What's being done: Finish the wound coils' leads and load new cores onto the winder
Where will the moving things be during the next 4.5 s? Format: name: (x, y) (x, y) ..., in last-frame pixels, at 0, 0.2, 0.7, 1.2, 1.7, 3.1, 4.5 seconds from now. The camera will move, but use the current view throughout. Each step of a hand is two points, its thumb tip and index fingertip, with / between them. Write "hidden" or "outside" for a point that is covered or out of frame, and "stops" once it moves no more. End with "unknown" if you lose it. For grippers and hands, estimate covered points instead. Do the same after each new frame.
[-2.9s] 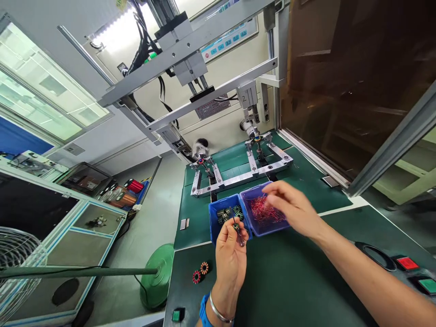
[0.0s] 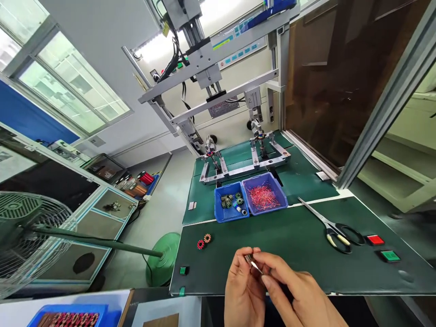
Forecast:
small dark green wound coil core: (248, 258) (251, 256) (250, 254) (252, 254) (255, 256) (259, 256) (262, 259)
thin metal pick with dark handle: (259, 271) (261, 269) (261, 264) (263, 266) (265, 268) (269, 266) (274, 274)
left hand: (243, 257)/(247, 250) (244, 256)/(248, 250) (248, 254)/(249, 247) (249, 254)/(250, 249) (254, 256)/(251, 251) (256, 255)/(255, 252) (262, 263)/(261, 252)
right hand: (268, 276)/(251, 259) (268, 274)/(250, 256) (265, 267)/(249, 254) (260, 263)/(250, 257) (266, 264)/(252, 260) (272, 264)/(254, 256) (275, 270)/(262, 260)

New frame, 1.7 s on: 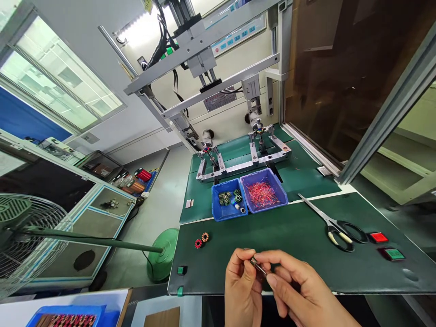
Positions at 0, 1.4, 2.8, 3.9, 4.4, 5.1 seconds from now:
small dark green wound coil core: (253, 261) (258, 259) (261, 263) (260, 269) (255, 266) (251, 262)
thin metal pick with dark handle: (264, 272) (268, 270) (273, 278) (272, 280) (269, 277) (266, 274)
left hand: (252, 261)/(249, 254) (255, 259)/(253, 254) (262, 267)/(260, 255) (259, 268)/(264, 263) (254, 269)/(246, 259) (245, 263)/(243, 252)
right hand: (265, 270)/(250, 262) (272, 269)/(253, 259) (275, 275)/(261, 262) (272, 273)/(258, 274) (273, 274)/(257, 279) (270, 274)/(251, 263)

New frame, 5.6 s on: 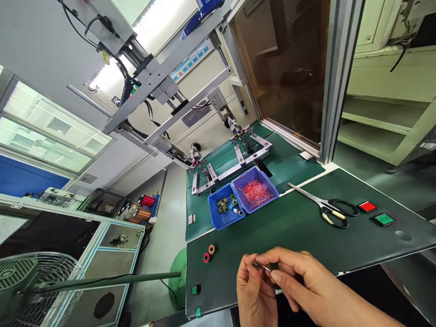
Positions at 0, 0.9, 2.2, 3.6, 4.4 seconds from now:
thin metal pick with dark handle: (268, 271) (268, 266) hidden (275, 277) hidden
left hand: (252, 266)/(251, 257) (253, 264)/(251, 257) (254, 264)/(259, 266) (271, 270)/(259, 262) (267, 270)/(261, 255)
right hand: (269, 268)/(254, 265) (267, 265)/(256, 270) (276, 258)/(260, 256) (280, 272)/(265, 249) (270, 273)/(269, 280)

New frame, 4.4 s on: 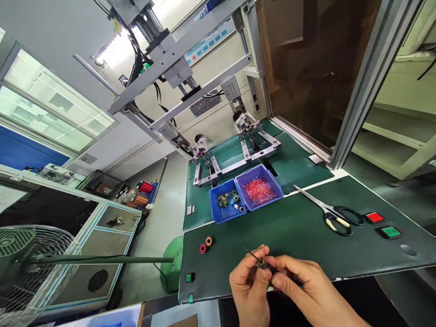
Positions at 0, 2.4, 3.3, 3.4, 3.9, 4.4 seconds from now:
small dark green wound coil core: (262, 263) (226, 265) (241, 272) (243, 271) (249, 269) (249, 269)
left hand: (266, 268)/(261, 253) (238, 262)/(235, 251) (231, 255)/(245, 266) (232, 254)/(245, 266) (236, 258)/(250, 268) (236, 261)/(248, 266)
right hand: (269, 272)/(267, 278) (277, 240)/(274, 241) (261, 249)/(260, 261) (262, 253)/(259, 262) (255, 269)/(251, 270) (257, 267)/(252, 270)

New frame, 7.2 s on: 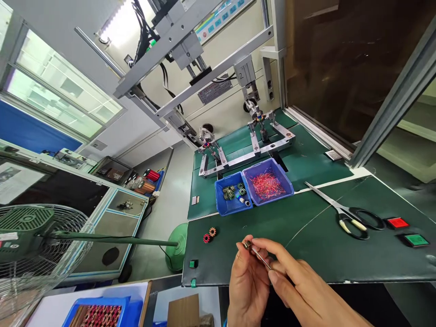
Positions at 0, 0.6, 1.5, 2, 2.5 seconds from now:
small dark green wound coil core: (247, 245) (249, 245) (253, 248) (245, 249) (257, 254)
thin metal pick with dark handle: (267, 266) (266, 264) (273, 261) (266, 278) hidden
left hand: (241, 244)/(249, 240) (245, 245)/(254, 242) (246, 247)/(253, 243) (245, 250)/(245, 243) (257, 257)/(257, 248)
right hand: (274, 268)/(254, 242) (269, 264)/(248, 244) (276, 261)/(255, 244) (274, 285)/(265, 273) (275, 261)/(269, 252)

